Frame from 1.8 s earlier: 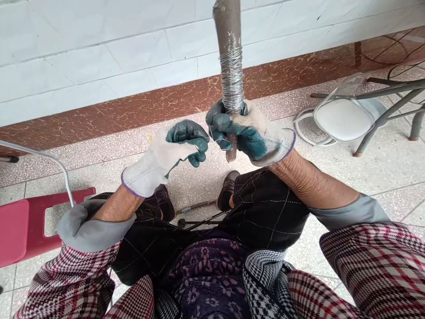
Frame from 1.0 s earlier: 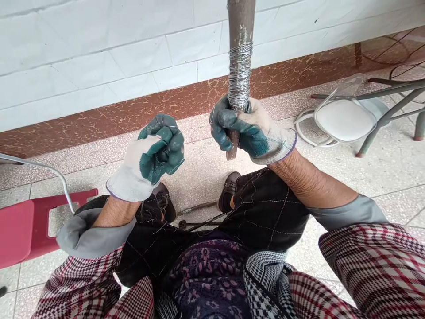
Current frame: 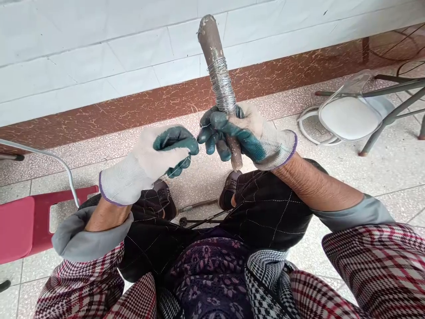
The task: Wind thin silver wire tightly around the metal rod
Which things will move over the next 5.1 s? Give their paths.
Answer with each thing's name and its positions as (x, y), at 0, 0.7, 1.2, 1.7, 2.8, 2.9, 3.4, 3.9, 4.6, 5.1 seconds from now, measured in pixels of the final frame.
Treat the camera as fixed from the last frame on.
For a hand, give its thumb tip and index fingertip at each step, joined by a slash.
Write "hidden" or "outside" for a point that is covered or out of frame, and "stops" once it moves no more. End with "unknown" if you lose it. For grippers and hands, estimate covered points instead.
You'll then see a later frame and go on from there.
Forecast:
rod wrapped with silver wire: (223, 91) (219, 87) (223, 95) (227, 95) (226, 98) (226, 97) (224, 97) (232, 90) (254, 79) (260, 79)
thin silver wire strand: (201, 129) (204, 129) (224, 136) (228, 133) (232, 142) (228, 138) (224, 147) (225, 143) (225, 148) (224, 166)
left hand: (192, 158)/(194, 154) (205, 148)/(199, 149) (181, 137)/(182, 135) (192, 151)/(195, 145) unknown
right hand: (198, 122)/(205, 128) (196, 138)/(205, 122) (220, 130)/(211, 118) (218, 128)/(213, 114) (220, 131)/(207, 113) (217, 132)/(209, 112) (204, 137)/(211, 119) (212, 104)/(216, 117) (221, 116)/(229, 114) (222, 120)/(232, 116)

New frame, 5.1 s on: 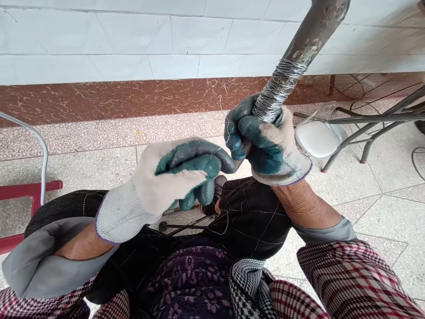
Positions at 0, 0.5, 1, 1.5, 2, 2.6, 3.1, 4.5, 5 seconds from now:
rod wrapped with silver wire: (276, 90) (281, 97) (270, 112) (316, 121) (305, 152) (320, 116) (309, 125) (283, 154) (280, 151)
thin silver wire strand: (226, 175) (204, 138) (199, 151) (203, 184) (213, 181) (237, 181) (231, 177) (252, 235) (251, 242)
left hand: (219, 160)/(226, 171) (180, 141)/(182, 143) (173, 163)/(185, 170) unknown
right hand: (229, 126)/(238, 123) (224, 143)/(235, 135) (226, 157)/(229, 147) (253, 177)/(258, 164) (248, 195)/(252, 186) (254, 164)/(264, 154) (258, 181)/(251, 137) (266, 215)/(228, 156) (257, 203)/(220, 149)

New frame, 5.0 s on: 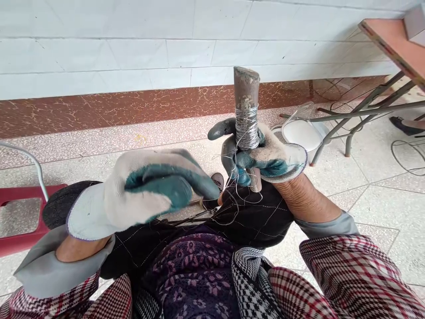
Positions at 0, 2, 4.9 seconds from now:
rod wrapped with silver wire: (247, 128) (237, 130) hidden
thin silver wire strand: (229, 191) (209, 146) (224, 177)
left hand: (198, 190)/(202, 187) (193, 157)/(198, 152) (215, 196)/(219, 188)
right hand: (234, 167)/(207, 134) (207, 165)/(224, 155) unknown

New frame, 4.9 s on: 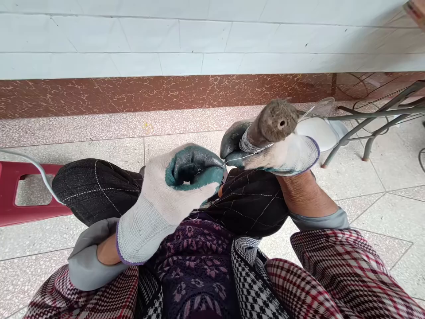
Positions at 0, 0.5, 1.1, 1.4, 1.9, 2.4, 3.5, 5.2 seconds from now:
rod wrapped with silver wire: hidden (248, 133) (229, 133) (222, 136) (210, 139) (211, 141) (208, 144) (213, 149)
thin silver wire strand: (226, 162) (218, 156) (209, 146) (208, 146) (185, 147) (191, 143) (192, 147) (189, 155)
left hand: (216, 180)/(220, 172) (208, 167)/(209, 160) (191, 154)/(201, 149) (184, 158)/(196, 144) (168, 148)/(178, 137) (174, 152)/(182, 138) (179, 152)/(184, 152) (179, 161)/(186, 156)

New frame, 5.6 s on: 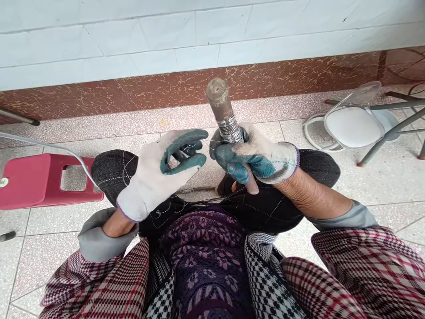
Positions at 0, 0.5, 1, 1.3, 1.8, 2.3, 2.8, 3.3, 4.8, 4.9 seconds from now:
rod wrapped with silver wire: (231, 135) (251, 128) (293, 118) (289, 114) (305, 84) (269, 60) (264, 58) (263, 70) (268, 66) (268, 66)
thin silver wire strand: (183, 159) (188, 157) (206, 131) (220, 115) (214, 104) (200, 75) (195, 77) (213, 82) (205, 82) (213, 88)
left hand: (200, 159)/(200, 138) (116, 145)/(124, 161) unknown
right hand: (209, 160)/(222, 156) (239, 149)/(246, 150) (267, 128)/(276, 135) (263, 120)/(272, 130) (286, 74)/(277, 72) (251, 52)/(245, 65) (244, 55)/(245, 66) (244, 70)/(245, 80) (244, 75)/(249, 88) (242, 77)/(248, 90)

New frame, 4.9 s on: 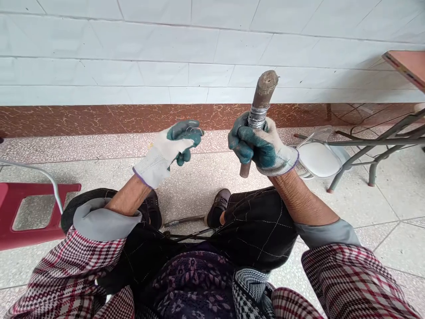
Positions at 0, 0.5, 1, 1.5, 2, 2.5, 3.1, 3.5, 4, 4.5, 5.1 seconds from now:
rod wrapped with silver wire: (256, 122) (257, 123) (262, 123) (269, 121) (271, 116) (273, 115) (258, 125) (271, 121) (272, 118) (298, 106) (275, 115)
thin silver wire strand: (207, 131) (202, 128) (196, 134) (210, 132) (206, 112) (219, 121) (209, 129) (212, 128) (223, 152) (223, 141) (206, 131)
left hand: (196, 139)/(196, 127) (173, 116)/(167, 123) (173, 125)/(159, 129) (173, 148)/(167, 149) (171, 125)/(166, 113) (209, 172)/(212, 145) (188, 132)/(186, 130) (176, 122)/(167, 126) unknown
right hand: (234, 129)/(239, 137) (239, 126)/(242, 133) (243, 126)/(252, 133) (254, 117)/(257, 125) (251, 112)/(252, 117) (252, 112)/(255, 120) (237, 127)/(242, 133) (256, 113)/(261, 123) (250, 115)/(257, 125) (279, 101)/(277, 114) (250, 114)/(255, 128)

